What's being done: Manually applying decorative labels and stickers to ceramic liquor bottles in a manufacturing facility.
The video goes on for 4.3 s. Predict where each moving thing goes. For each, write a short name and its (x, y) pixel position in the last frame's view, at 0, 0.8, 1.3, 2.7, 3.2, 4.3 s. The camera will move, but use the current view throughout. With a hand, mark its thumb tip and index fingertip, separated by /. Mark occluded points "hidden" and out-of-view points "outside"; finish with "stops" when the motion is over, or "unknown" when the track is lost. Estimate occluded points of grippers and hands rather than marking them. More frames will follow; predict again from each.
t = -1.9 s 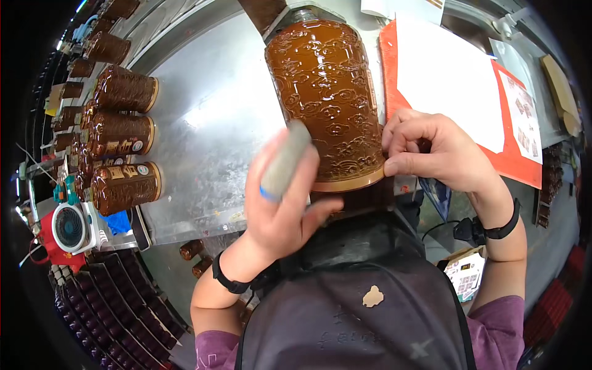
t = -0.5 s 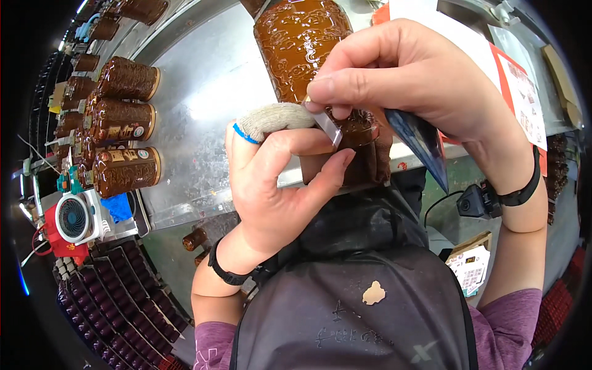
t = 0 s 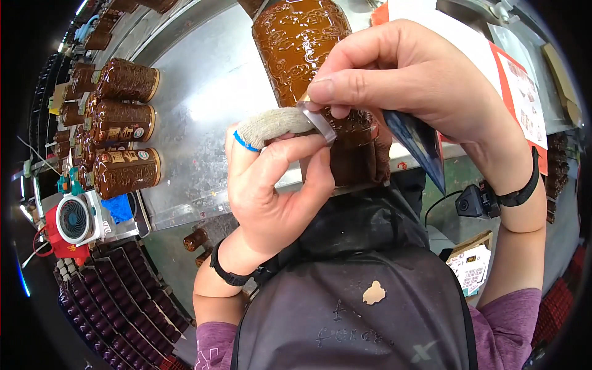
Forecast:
brown embossed ceramic liquor bottle: (307, 57) (307, 57) (314, 69) (310, 72) (309, 69) (314, 73)
gold decorative strip: (318, 120) (358, 145) (355, 150) (344, 154) (356, 151) (347, 152)
dark blue plastic squeegee: (416, 144) (453, 175) (436, 168) (430, 171) (429, 170) (438, 170)
left hand: (320, 154)/(322, 142) (300, 181)/(327, 163) (317, 190)/(329, 172) (346, 155)/(303, 85) (318, 183)/(334, 174) (311, 144)/(313, 97)
right hand: (317, 84)/(318, 102) (400, 129)/(409, 138) (384, 129)/(388, 135) (381, 134)/(388, 137) (375, 137)/(393, 142) (383, 133)/(392, 139)

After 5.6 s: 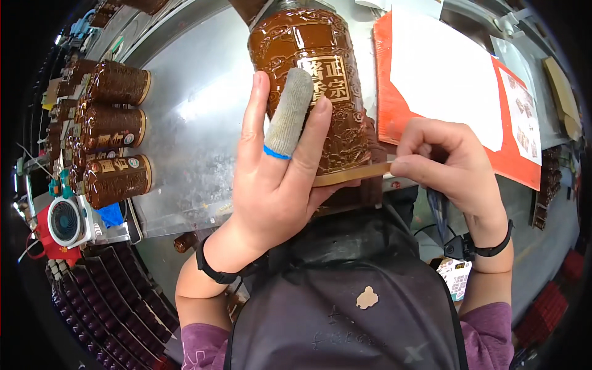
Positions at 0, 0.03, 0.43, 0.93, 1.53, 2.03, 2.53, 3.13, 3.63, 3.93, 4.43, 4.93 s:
gold decorative strip: (352, 174) (353, 173) (337, 177) (334, 176) (330, 177) (330, 178) (339, 175) (332, 179) (330, 178) (350, 171) stops
dark blue plastic squeegee: (438, 211) (439, 211) (425, 204) (431, 211) (431, 201) (418, 208) hidden hidden hidden hidden hidden hidden
left hand: (347, 174)/(331, 100) (347, 175)/(329, 101) (336, 184)/(296, 107) (332, 174)/(278, 104) (318, 175)/(265, 111) (320, 174)/(250, 92) (326, 170)/(253, 90) (329, 183)/(258, 96) (327, 179)/(319, 146) (322, 176)/(319, 165) stops
right hand: (388, 165)/(396, 167) (391, 167)/(399, 168) (377, 160)/(387, 163) (378, 167)/(388, 170) (381, 156)/(389, 162) (366, 163)/(380, 164) (377, 190)/(365, 170) (376, 191)/(361, 176) (375, 186)/(365, 173) (376, 185)/(368, 171) (365, 184)/(367, 174) (378, 162)/(378, 145)

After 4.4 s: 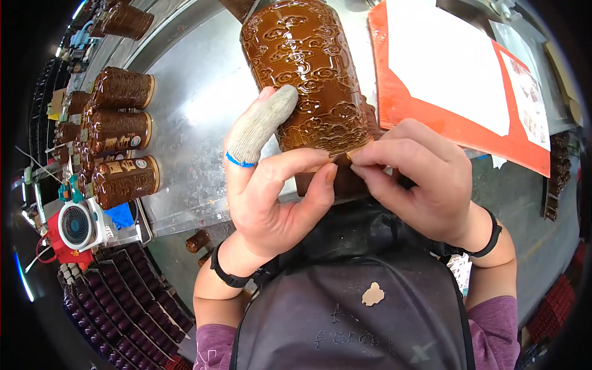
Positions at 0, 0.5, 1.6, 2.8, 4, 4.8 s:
gold decorative strip: (348, 155) (350, 155) (349, 157) (346, 159) (333, 162) (348, 159)
dark blue plastic squeegee: hidden hidden hidden (408, 207) (419, 182) (390, 182)
left hand: (324, 166)/(319, 151) (326, 164)/(319, 150) (326, 170)/(323, 151) (330, 156)/(300, 121) (317, 175)/(290, 145) (324, 191)/(337, 175)
right hand: (366, 170)/(366, 158) (378, 146)/(376, 127) (389, 157)/(375, 141) (363, 156)/(367, 130) (407, 120)/(386, 132) (393, 182)/(393, 139)

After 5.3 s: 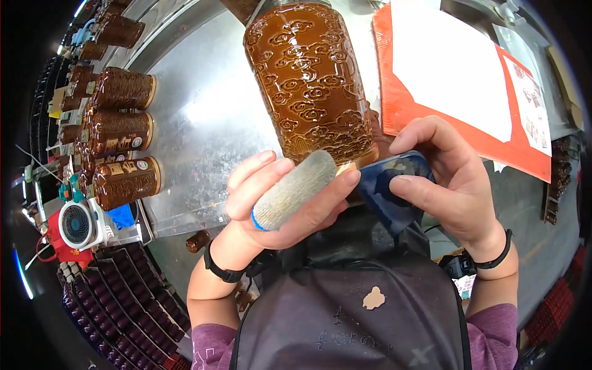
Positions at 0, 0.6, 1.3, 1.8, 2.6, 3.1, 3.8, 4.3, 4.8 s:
gold decorative strip: (352, 164) (351, 166) (337, 168) (342, 168) (344, 167) (353, 165) (349, 166) (364, 161) (342, 170)
dark blue plastic squeegee: (394, 189) (411, 175) (395, 182) (402, 173) (398, 175) (402, 164) (412, 160) (397, 194) (431, 139)
left hand: (330, 202)/(341, 180) (333, 207)/(338, 183) (337, 209)/(334, 173) (326, 209)/(329, 182) (332, 203)/(339, 182) (320, 200)/(339, 189) (306, 202)/(328, 193) (317, 198)/(346, 194) (330, 179)/(311, 96)
right hand: (396, 194)/(395, 147) (414, 168)/(411, 133) (399, 175)/(397, 139) (404, 164)/(401, 130) (400, 168)/(398, 133) (402, 147)/(398, 125) (412, 139)/(405, 124) (378, 165)/(383, 145) (432, 125)/(428, 102)

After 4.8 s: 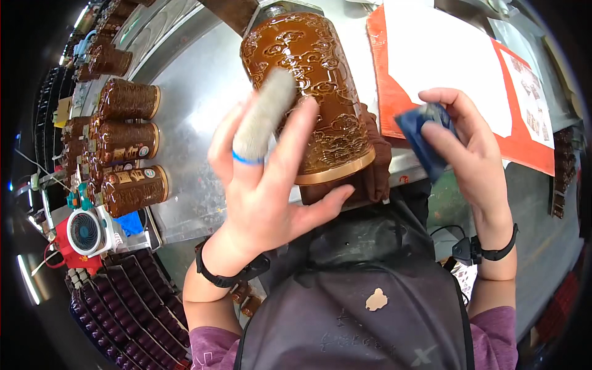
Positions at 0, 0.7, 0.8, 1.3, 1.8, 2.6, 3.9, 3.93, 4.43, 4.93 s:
dark blue plastic squeegee: (427, 137) (382, 170) (403, 168) (399, 167) (388, 166) (400, 172) (393, 188) (394, 188) (389, 191) (385, 194)
left hand: (329, 182)/(304, 103) (327, 150)/(302, 74) (319, 152)/(292, 82) (323, 154)/(301, 83) (330, 159)/(314, 79) (314, 172)/(274, 111) (304, 192)/(332, 174) (304, 193)/(332, 174) (303, 192)/(337, 171) (300, 189)/(313, 183)
right hand: (427, 123)/(422, 101) (381, 170)/(384, 147) (395, 169)/(399, 152) (392, 166)/(393, 150) (399, 190)/(389, 179) (398, 188)/(391, 149) (377, 195)/(356, 167) (378, 195)/(357, 166) (390, 194)/(362, 159) (379, 198)/(352, 172)

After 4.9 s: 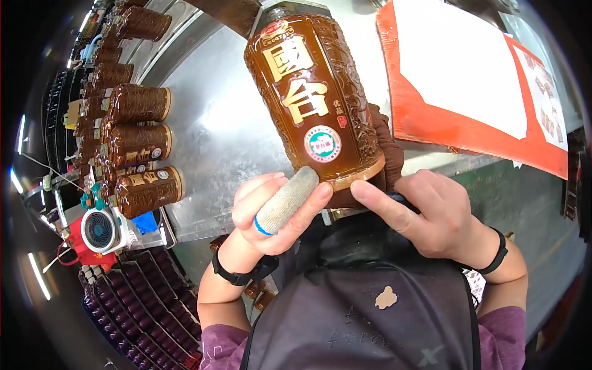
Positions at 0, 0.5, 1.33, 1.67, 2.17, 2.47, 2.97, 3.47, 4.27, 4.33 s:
gold decorative strip: (346, 181) (343, 182) (353, 178) (365, 172) (364, 172) (355, 178) (344, 181) (346, 182) (336, 181) (344, 179)
dark blue plastic squeegee: (396, 200) (403, 197) (383, 198) (379, 198) (380, 193) (382, 196) (383, 194) (387, 192) (414, 216) (412, 214)
left hand: (311, 192)/(324, 188) (308, 207)/(314, 190) (310, 210)/(334, 203) (327, 208)/(346, 203) (332, 210)/(346, 204) (327, 220)/(340, 212) (314, 224)/(328, 216) (313, 218)/(325, 210) (372, 193)/(268, 88) (373, 182)/(273, 87)
right hand: (390, 203)/(362, 179) (399, 203)/(363, 180) (386, 202)/(370, 170) (380, 206)/(374, 165) (384, 205)/(373, 163) (384, 204)/(372, 164) (385, 201)/(372, 164) (388, 199)/(376, 165) (405, 189)/(396, 146) (403, 189)/(394, 145)

